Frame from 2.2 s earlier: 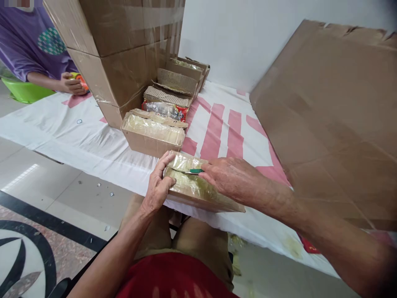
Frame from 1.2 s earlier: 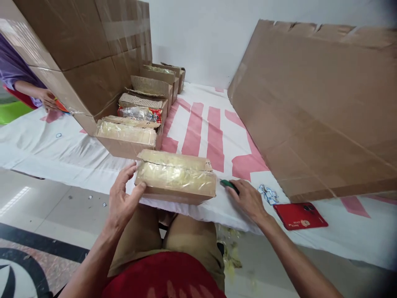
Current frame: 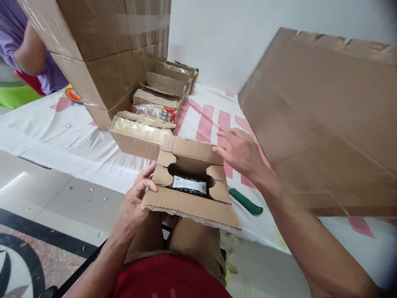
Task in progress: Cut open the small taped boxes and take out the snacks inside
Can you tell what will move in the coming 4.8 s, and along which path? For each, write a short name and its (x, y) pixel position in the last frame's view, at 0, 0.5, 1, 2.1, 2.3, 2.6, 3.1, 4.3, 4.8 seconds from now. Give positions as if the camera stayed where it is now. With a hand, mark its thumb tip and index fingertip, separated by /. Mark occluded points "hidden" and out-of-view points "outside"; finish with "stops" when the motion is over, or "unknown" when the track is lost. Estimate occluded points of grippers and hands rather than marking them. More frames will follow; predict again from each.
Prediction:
small taped cardboard box: (191, 182) (197, 183) (201, 181) (211, 149) stops
green and white drink carton: (189, 185) (189, 182) (216, 161) (218, 182) (202, 181) (210, 170) (135, 175) (140, 157) (141, 157)
left hand: (159, 194)/(156, 194) (173, 192)/(169, 196) (172, 189)/(165, 176) (200, 201)/(185, 178) (181, 192)/(169, 173) (167, 175)/(161, 152) (109, 174)/(108, 167) (135, 160)/(131, 151) (134, 159)/(129, 151)
right hand: (215, 145)/(213, 139) (200, 181)/(194, 184) (218, 173)/(211, 155) (218, 191)/(215, 178) (236, 192)/(221, 174) (277, 184)/(241, 165) (155, 185)/(159, 172) (152, 166)/(165, 149) (150, 166)/(163, 150)

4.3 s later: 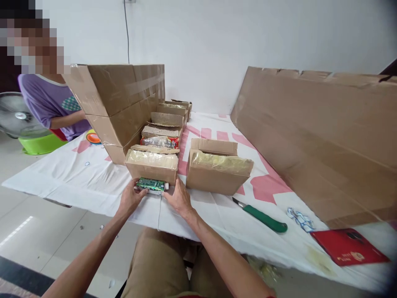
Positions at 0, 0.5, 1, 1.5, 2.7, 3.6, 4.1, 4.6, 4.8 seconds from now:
small taped cardboard box: (217, 168) (217, 168) (217, 168) (217, 168) (217, 170) (210, 211) (142, 180) (138, 178) (138, 178)
green and white drink carton: (152, 185) (153, 185) (152, 186) (155, 176) (156, 169) (156, 169) hidden hidden hidden
left hand: (147, 188)/(142, 180) (146, 188)/(140, 181) (145, 189)/(140, 182) (148, 180)/(144, 173) (202, 172)/(191, 163) (179, 228)/(172, 210) (124, 192)/(119, 186) (128, 200)/(113, 190) (141, 207)/(131, 197)
right hand: (163, 193)/(173, 175) (162, 193)/(171, 176) (162, 194)/(171, 174) (164, 184)/(172, 170) (242, 180)/(246, 171) (229, 230)/(232, 219) (165, 200)/(167, 182) (169, 207)/(167, 193) (172, 208)/(168, 199)

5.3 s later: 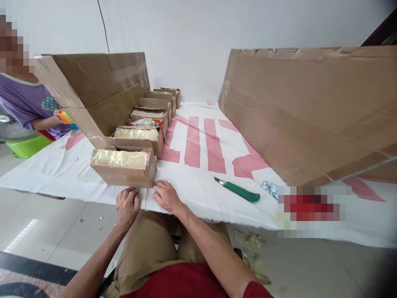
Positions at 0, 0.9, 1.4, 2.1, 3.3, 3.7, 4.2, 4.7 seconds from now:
small taped cardboard box: (124, 165) (124, 165) (127, 161) (131, 158) stops
green-handled knife: (239, 190) (239, 190) (239, 190) (239, 190) (239, 190) (239, 190) (240, 178) (244, 174)
left hand: (136, 195)/(139, 192) (130, 187)/(130, 187) (136, 177)/(132, 182) (134, 177)/(135, 181) (131, 179)/(133, 181) (131, 180)/(133, 180) (132, 181)/(133, 181) (138, 183)/(138, 184)
right hand: (153, 195)/(151, 192) (151, 192)/(154, 175) (146, 179)/(153, 163) (153, 178)/(156, 164) (161, 171)/(155, 169) (209, 183)/(205, 180) (242, 184)/(241, 178) (209, 181)/(211, 171)

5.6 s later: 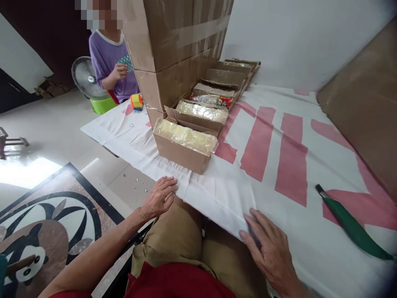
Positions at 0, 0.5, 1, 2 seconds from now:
left hand: (174, 193)/(180, 189) (167, 185)/(171, 186) (162, 183)/(162, 188) (163, 189)/(162, 192)
right hand: (245, 229)/(242, 213) (193, 202)/(191, 202) (192, 201)/(191, 207) (186, 216)/(183, 220)

